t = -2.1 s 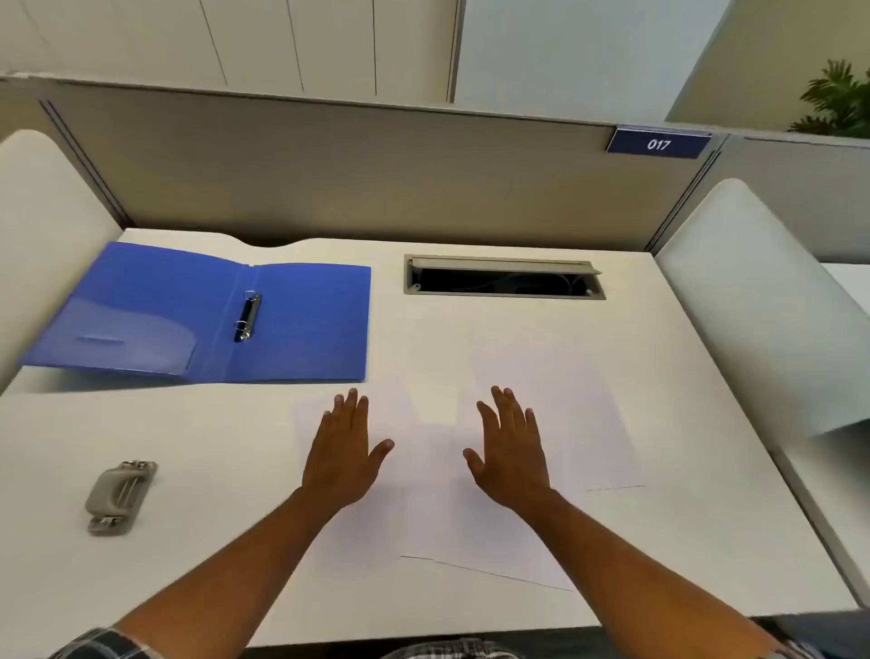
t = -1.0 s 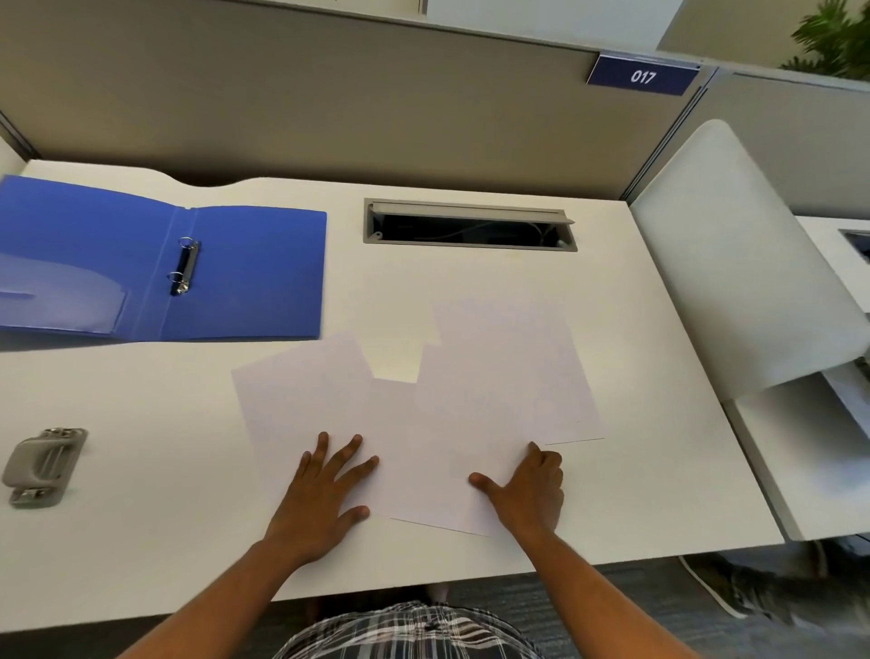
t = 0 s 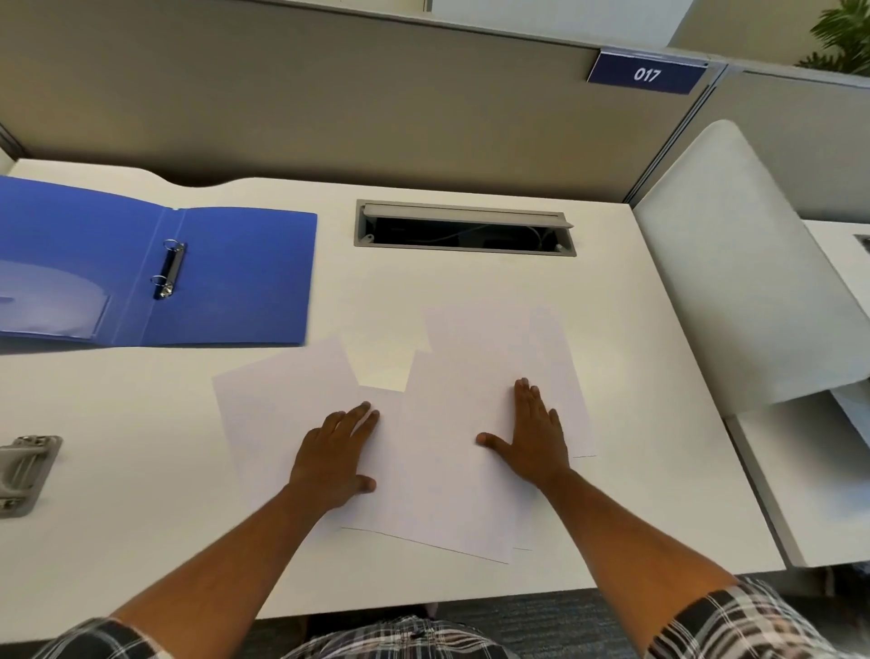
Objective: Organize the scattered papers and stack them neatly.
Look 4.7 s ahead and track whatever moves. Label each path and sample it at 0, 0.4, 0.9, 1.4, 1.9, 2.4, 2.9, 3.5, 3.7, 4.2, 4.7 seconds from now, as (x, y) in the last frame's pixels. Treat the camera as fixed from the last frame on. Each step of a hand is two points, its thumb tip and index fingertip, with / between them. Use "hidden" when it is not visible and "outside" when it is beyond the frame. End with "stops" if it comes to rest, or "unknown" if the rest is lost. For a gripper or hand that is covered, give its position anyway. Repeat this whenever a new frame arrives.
white paper sheet: (292, 424) (292, 424) (292, 424) (292, 424) (292, 424) (292, 424) (292, 424) (292, 424) (292, 424) (292, 424) (290, 469)
white paper sheet: (394, 469) (378, 461) (373, 459) (372, 453) (329, 405) hidden hidden hidden hidden hidden hidden
white paper sheet: (455, 448) (452, 452) (449, 466) (469, 464) (408, 467) (389, 456) (384, 445) (382, 425) (381, 375) (370, 398) (395, 427)
white paper sheet: (492, 370) (489, 367) (468, 390) stops
left hand: (376, 478)/(372, 403) (380, 478)/(376, 407) (377, 487)/(367, 427) (356, 461)/(326, 414) (297, 469)/(294, 462) (306, 461)/(298, 455) (325, 481)/(324, 468) (327, 406)/(315, 388) (311, 373)/(305, 362) (307, 400)/(297, 378) (281, 466)/(233, 449)
right hand: (478, 434)/(525, 382) (485, 432)/(515, 385) (508, 429)/(525, 386) (540, 417)/(533, 428) (471, 439)/(487, 431) (450, 422)/(454, 420) (444, 441)/(446, 458) (434, 425)/(439, 406) (434, 389)/(445, 371) (428, 391)/(440, 370) (448, 417)/(449, 402)

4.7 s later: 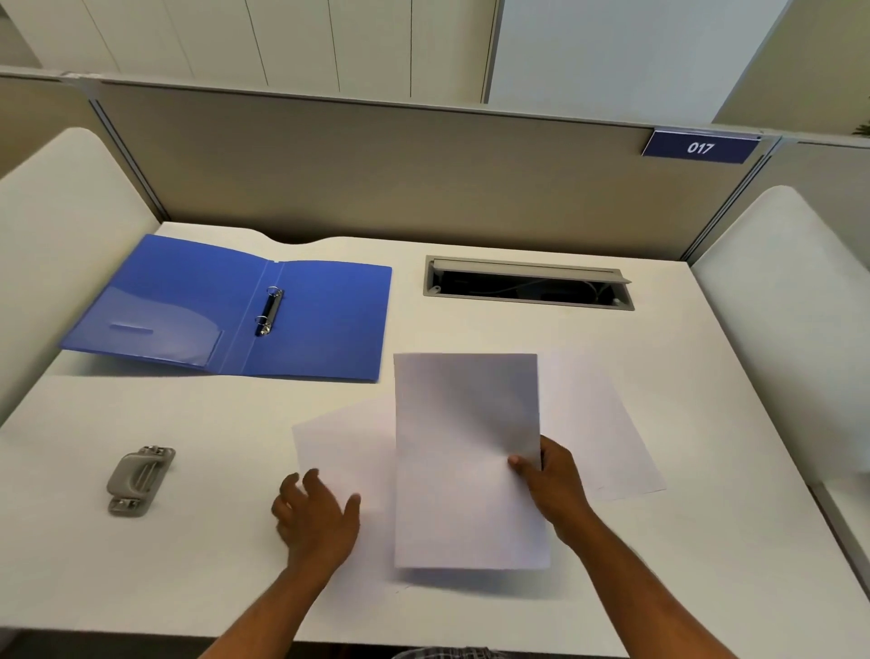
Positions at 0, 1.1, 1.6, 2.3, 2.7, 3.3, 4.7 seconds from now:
white paper sheet: (469, 459) (428, 507) (441, 439) (437, 413) (429, 435) (428, 431) (406, 484)
white paper sheet: (560, 414) (560, 414) (560, 414) (560, 414) (560, 414) (560, 414) (521, 447)
left hand: (356, 492)/(315, 472) (385, 517)/(359, 478) (380, 429)/(373, 416) (370, 417)/(360, 399) (373, 439)/(361, 423) (367, 447)/(359, 440) (352, 488)/(346, 472)
right hand: (515, 456)/(514, 443) (453, 489)/(461, 481) (477, 444)/(486, 429) (475, 427)/(491, 405) (476, 447)/(481, 428) (477, 465)/(489, 439) (539, 490)/(601, 492)

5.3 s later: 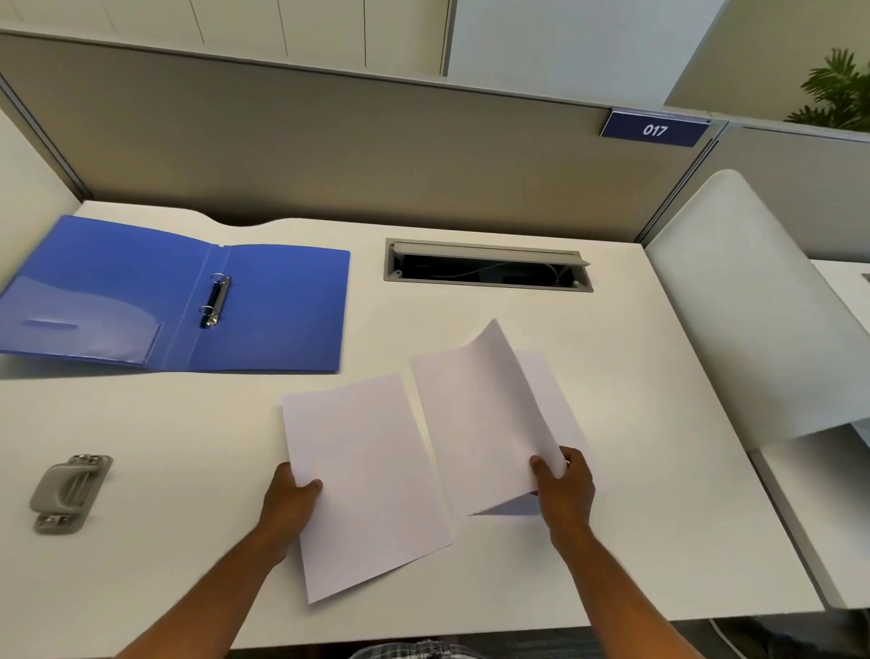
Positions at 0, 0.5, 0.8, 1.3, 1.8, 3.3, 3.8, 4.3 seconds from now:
white paper sheet: (364, 476) (331, 528) (353, 561) hidden hidden hidden hidden hidden
white paper sheet: (487, 424) (392, 459) (374, 460) (366, 472) (364, 475) hidden hidden hidden
white paper sheet: (551, 408) (551, 408) (551, 408) (515, 437) (499, 434) (373, 472) (398, 412) (404, 406)
left hand: (313, 483)/(307, 468) (323, 451)/(309, 462) (331, 484)/(306, 463) (319, 494)/(307, 459) (323, 491)/(310, 452) (348, 474)/(333, 449) (356, 418)/(351, 388) (354, 381)/(343, 367)
right hand: (535, 458)/(550, 455) (454, 496)/(470, 480) (466, 477)/(480, 474) (527, 477)/(593, 468) (506, 484)/(518, 475) (433, 531)/(443, 469) (460, 409)/(466, 392) (464, 394)/(478, 370)

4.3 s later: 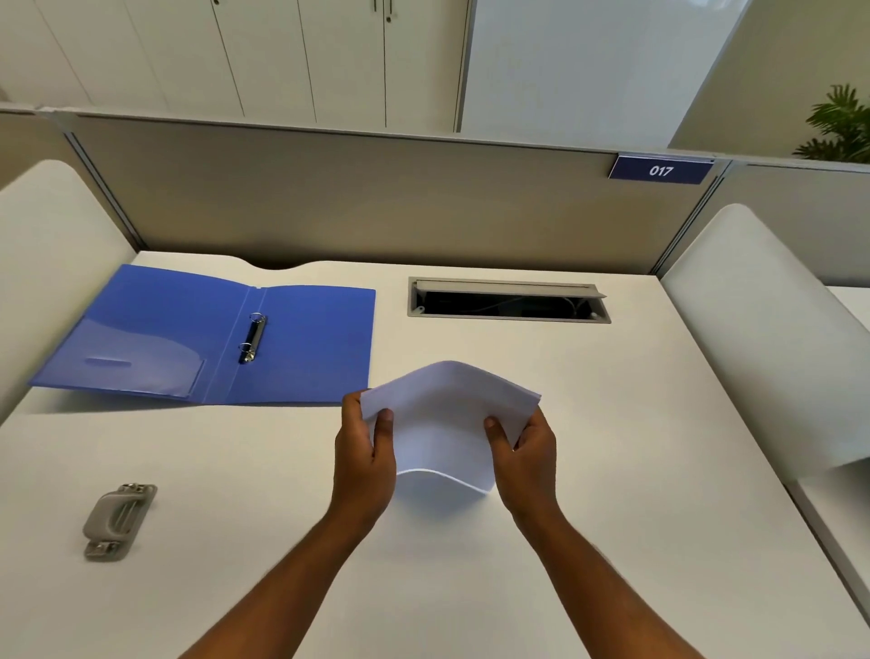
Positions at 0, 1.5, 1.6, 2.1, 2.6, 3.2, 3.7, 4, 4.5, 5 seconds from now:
white paper sheet: (446, 421) (443, 435) (442, 441) (447, 446) (465, 405) (453, 413) (446, 436) (448, 441) (445, 461) (454, 481)
left hand: (387, 409)/(378, 396) (365, 430)/(352, 417) (364, 447)/(354, 435) (372, 447)/(365, 432) (392, 455)/(376, 432) (402, 407)/(393, 386) (392, 429)/(381, 405) (394, 442)/(386, 416) (394, 449)/(387, 433) (396, 478)/(384, 470)
right hand: (490, 422)/(502, 399) (515, 445)/(520, 442) (509, 455)/(515, 447) (513, 465)/(523, 452) (505, 435)/(515, 414) (497, 418)/(501, 415) (488, 440)/(492, 427) (487, 460)/(488, 449) (486, 466)/(487, 449) (490, 482)/(492, 466)

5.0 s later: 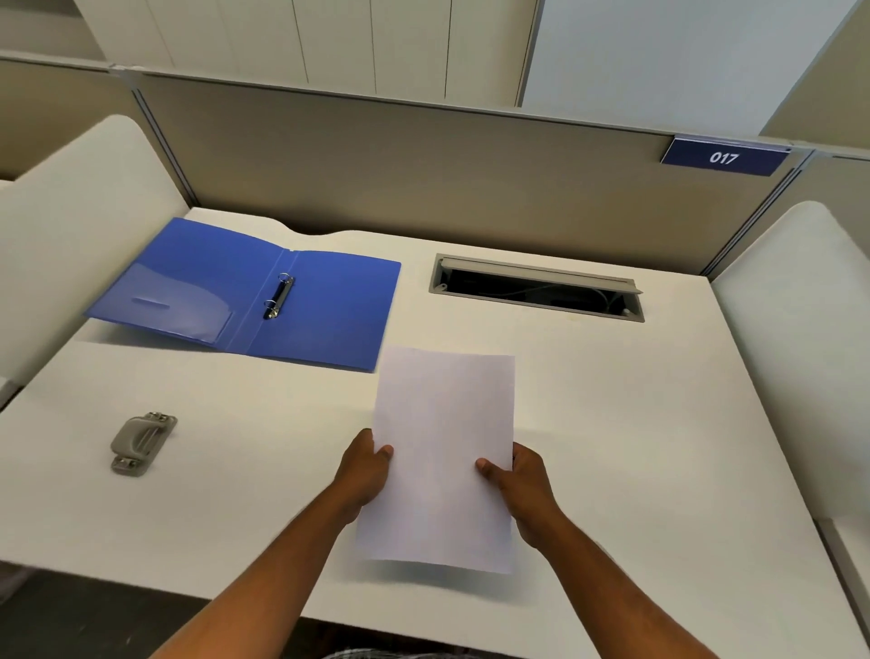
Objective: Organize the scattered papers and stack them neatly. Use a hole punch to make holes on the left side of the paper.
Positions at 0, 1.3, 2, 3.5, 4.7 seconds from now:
white paper sheet: (440, 455) (381, 475) (408, 479) (464, 512) (447, 503)
gray metal hole punch: (141, 442) (132, 431) (263, 433) (377, 480) (373, 479)
left hand: (385, 444)/(376, 435) (157, 429)/(117, 438) (253, 426)/(262, 434) (372, 469)/(366, 468) (369, 469)/(362, 473)
right hand: (477, 462)/(482, 448) (413, 480)/(420, 471) (440, 489)/(444, 477) (497, 520)/(497, 510) (480, 511)/(481, 500)

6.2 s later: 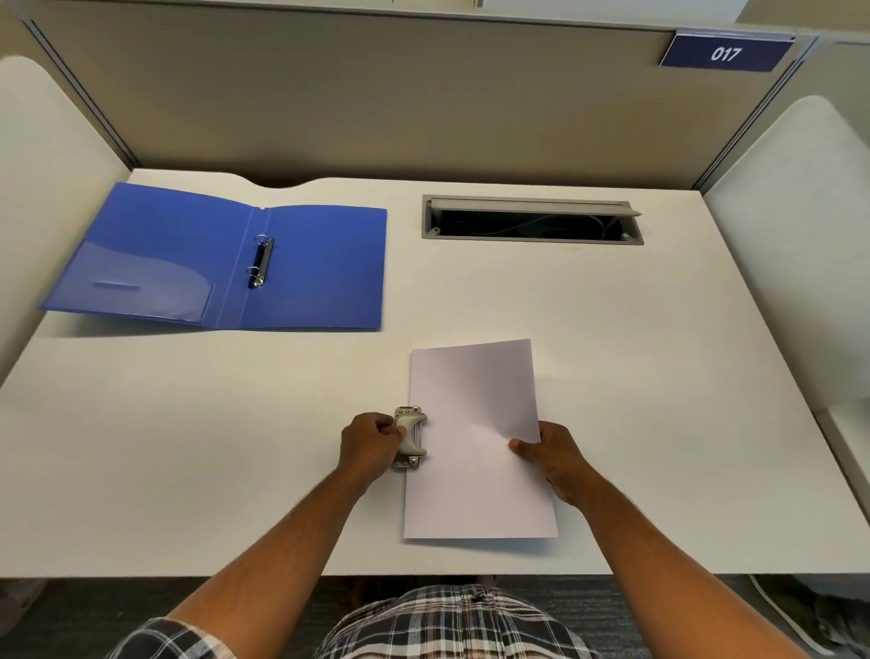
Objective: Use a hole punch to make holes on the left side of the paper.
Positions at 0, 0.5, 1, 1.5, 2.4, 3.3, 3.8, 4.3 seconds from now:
left hand: (402, 429)/(399, 431) (403, 428)/(398, 431) (402, 427)/(396, 432) (405, 427)/(400, 432) (412, 428)/(391, 440) (420, 427)/(394, 440) (410, 431)/(393, 442) (413, 428)/(397, 445)

